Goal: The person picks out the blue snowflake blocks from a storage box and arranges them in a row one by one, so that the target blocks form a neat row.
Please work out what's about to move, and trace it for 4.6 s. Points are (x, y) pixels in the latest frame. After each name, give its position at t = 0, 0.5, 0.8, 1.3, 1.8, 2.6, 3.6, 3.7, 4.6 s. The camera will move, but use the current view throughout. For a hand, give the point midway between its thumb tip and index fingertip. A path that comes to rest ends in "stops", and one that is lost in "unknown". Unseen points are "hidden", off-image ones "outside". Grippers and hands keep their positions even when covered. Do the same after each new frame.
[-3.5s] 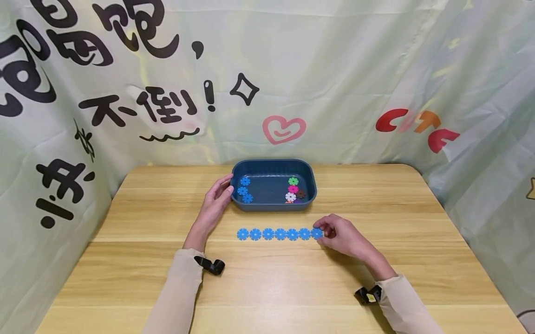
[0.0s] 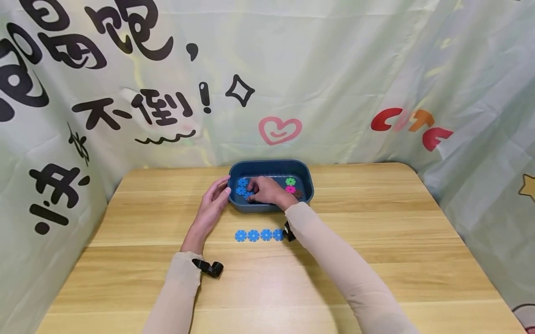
blue snowflake block: (248, 196) (253, 190) (254, 188) (255, 184) (262, 180) (267, 185) (281, 198) (283, 199) (296, 215)
right hand: (251, 196) (256, 189) (257, 186) (258, 182) (265, 180) (270, 187) (284, 201) (286, 202) (300, 219)

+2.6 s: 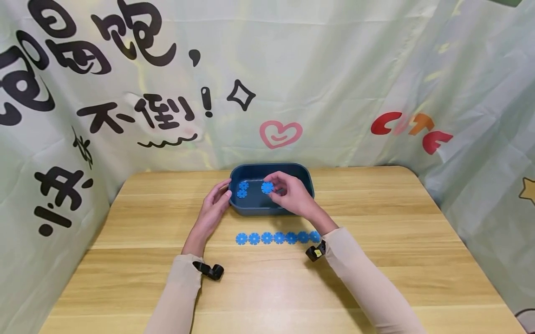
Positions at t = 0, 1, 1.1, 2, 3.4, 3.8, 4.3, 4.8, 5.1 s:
blue snowflake block: (267, 187) (281, 201) (283, 202) (297, 218) (327, 229) (329, 232) stops
right hand: (270, 190) (284, 204) (286, 205) (300, 222) (331, 233) (335, 236) stops

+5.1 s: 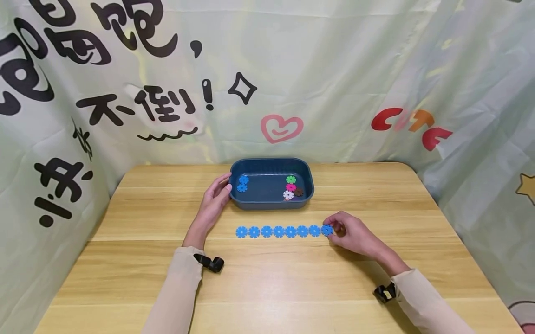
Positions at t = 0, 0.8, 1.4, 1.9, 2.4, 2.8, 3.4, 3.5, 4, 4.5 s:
right hand: (332, 233) (328, 226) (305, 214) (285, 202) (270, 190) (262, 185) (253, 186) (252, 186) (249, 188) (246, 191)

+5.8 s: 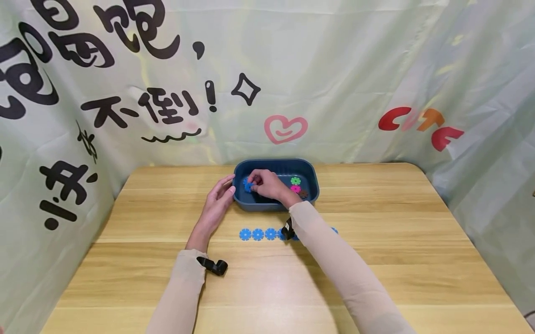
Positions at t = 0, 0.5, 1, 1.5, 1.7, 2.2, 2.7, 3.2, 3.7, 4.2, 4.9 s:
blue snowflake block: (248, 187) (250, 180) (254, 181) (262, 184) (266, 185) (272, 193) (277, 199) (287, 207) (297, 215) (305, 221) (325, 227)
right hand: (254, 186) (254, 179) (258, 178) (264, 181) (268, 185) (274, 195) (280, 202) (289, 211) (300, 217) (308, 224) (329, 230)

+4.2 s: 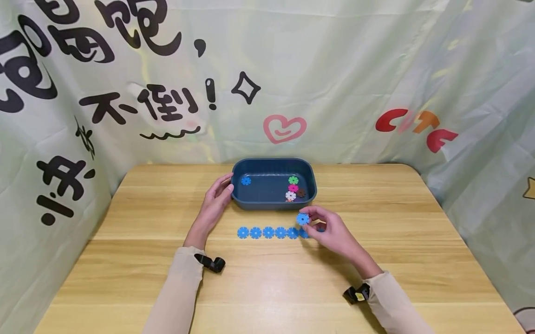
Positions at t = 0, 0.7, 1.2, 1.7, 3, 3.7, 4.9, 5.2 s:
blue snowflake block: (303, 219) (322, 225) (334, 227) (344, 230) (341, 232) (341, 232) hidden hidden
right hand: (306, 222) (326, 228) (339, 230) (348, 233) (347, 233) (346, 232) (306, 208) (294, 198)

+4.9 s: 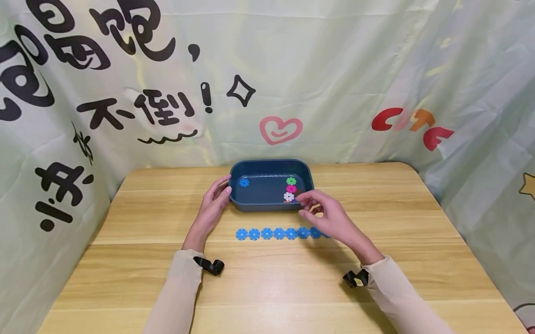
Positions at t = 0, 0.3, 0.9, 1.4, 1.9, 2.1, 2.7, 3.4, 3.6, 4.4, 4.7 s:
right hand: (303, 209) (291, 199) (276, 185) (264, 180) (256, 175) (253, 174) (248, 178) (247, 184) stops

